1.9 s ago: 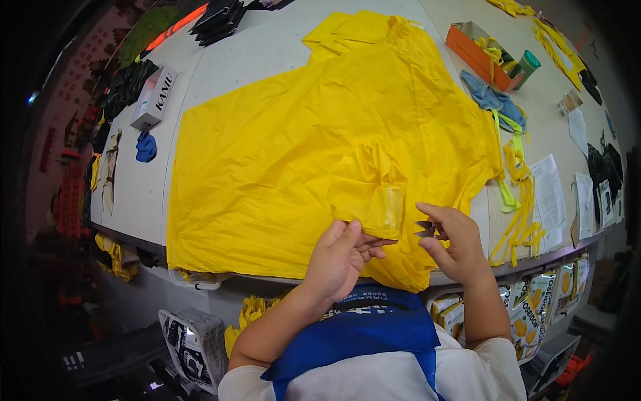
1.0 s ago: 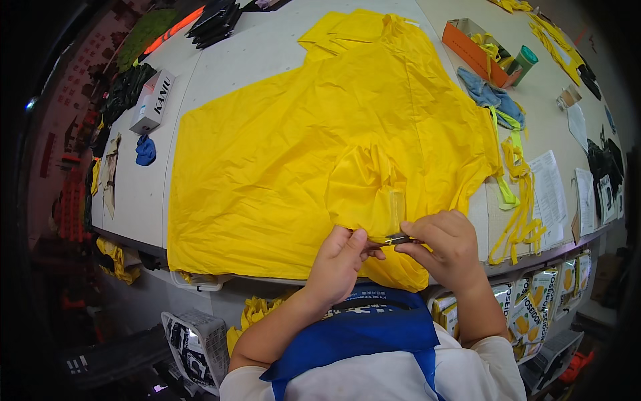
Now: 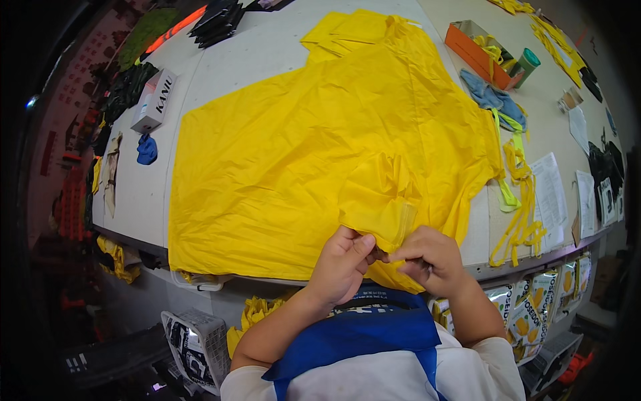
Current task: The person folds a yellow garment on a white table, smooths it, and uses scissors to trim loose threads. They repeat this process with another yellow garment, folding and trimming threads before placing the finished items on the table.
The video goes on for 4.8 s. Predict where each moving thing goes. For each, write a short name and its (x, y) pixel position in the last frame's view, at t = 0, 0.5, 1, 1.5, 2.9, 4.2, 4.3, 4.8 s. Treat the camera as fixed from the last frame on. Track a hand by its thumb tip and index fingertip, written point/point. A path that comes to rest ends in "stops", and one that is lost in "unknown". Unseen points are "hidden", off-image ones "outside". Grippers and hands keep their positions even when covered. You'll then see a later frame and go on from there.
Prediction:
yellow raincoat garment: (335, 167) (340, 168) (338, 158) (326, 164) (307, 176) (262, 186) (268, 183) (264, 194)
small metal thread scissors: (421, 262) (408, 242) (493, 207) (504, 212) (504, 212) hidden hidden hidden
left hand: (368, 236)/(378, 219) (369, 240)/(378, 222) (346, 239)/(351, 209) (352, 257)/(350, 225) (212, 230)/(216, 225) (188, 258)/(177, 264) (187, 262)/(184, 267) (160, 262)/(161, 258)
right hand: (408, 261)/(407, 247) (409, 253)/(419, 235) (489, 208)/(499, 203) (369, 242)/(368, 233) (436, 189)/(441, 174) (408, 234)/(405, 212) (429, 251)/(420, 233) (445, 248)/(439, 241)

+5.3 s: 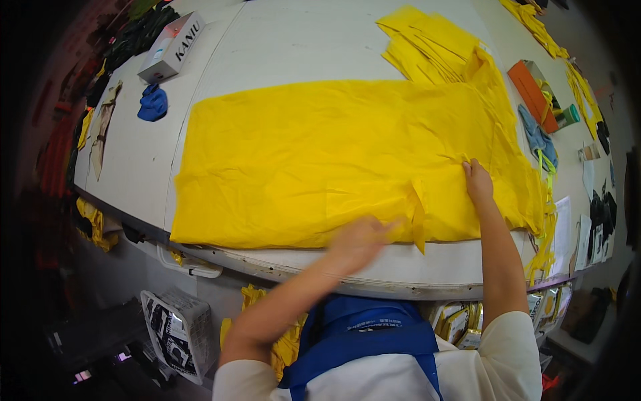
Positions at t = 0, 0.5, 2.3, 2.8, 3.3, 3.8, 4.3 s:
yellow raincoat garment: (361, 165) (379, 161) (422, 180) (427, 182) (432, 178) (399, 178) (448, 179)
left hand: (383, 241)/(389, 219) (391, 239)/(392, 222) (443, 124)/(430, 91) (432, 134)/(428, 127) (462, 114)/(459, 98) (360, 151)/(347, 135) (427, 205)/(428, 193)
right hand: (467, 163)/(473, 168) (464, 170)/(473, 164) (487, 201)/(486, 176) (508, 204)/(508, 196) (503, 195)/(506, 183) (413, 177)/(419, 152) (457, 227)/(457, 209)

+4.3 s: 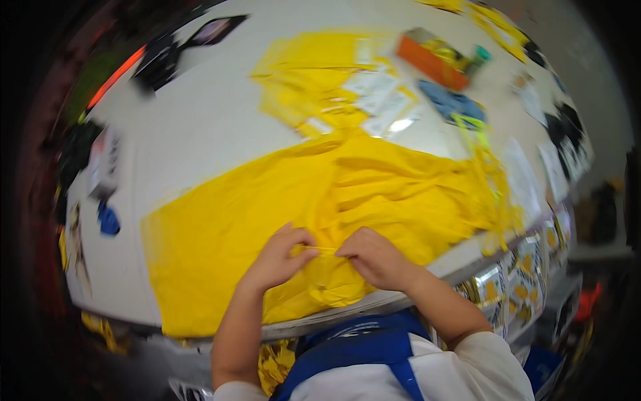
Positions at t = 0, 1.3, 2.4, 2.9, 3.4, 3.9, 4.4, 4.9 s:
yellow raincoat garment: (325, 223) (367, 234) (365, 239) (359, 239) (349, 233) (291, 248) (312, 228) (292, 232)
left hand: (315, 253)/(313, 241) (391, 269)/(394, 257) (396, 271)/(404, 265) (388, 264)/(400, 258) (394, 267)/(397, 243) (326, 257)/(316, 240) (229, 221)/(224, 219) (215, 228)/(215, 220)
right hand: (351, 262)/(338, 249) (416, 272)/(416, 262) (423, 277)/(433, 264) (473, 170)/(470, 167) (442, 282)/(408, 239) (377, 268)/(387, 260) (387, 178)/(392, 156) (369, 132)/(371, 131)

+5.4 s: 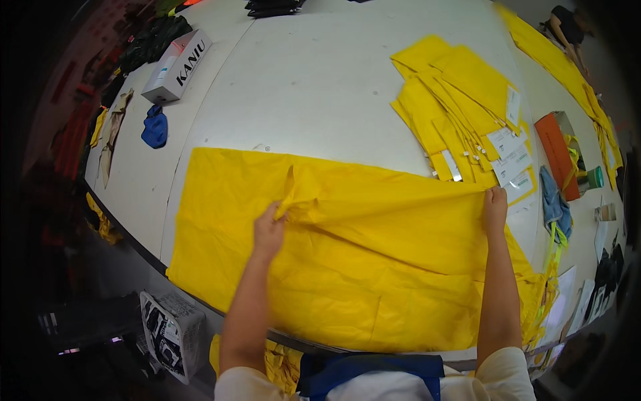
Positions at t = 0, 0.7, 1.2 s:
left hand: (286, 214)/(283, 204) (292, 170)/(281, 168) (298, 167)/(301, 152)
right hand: (490, 190)/(489, 193) (483, 191)/(488, 190) (482, 201)/(486, 187)

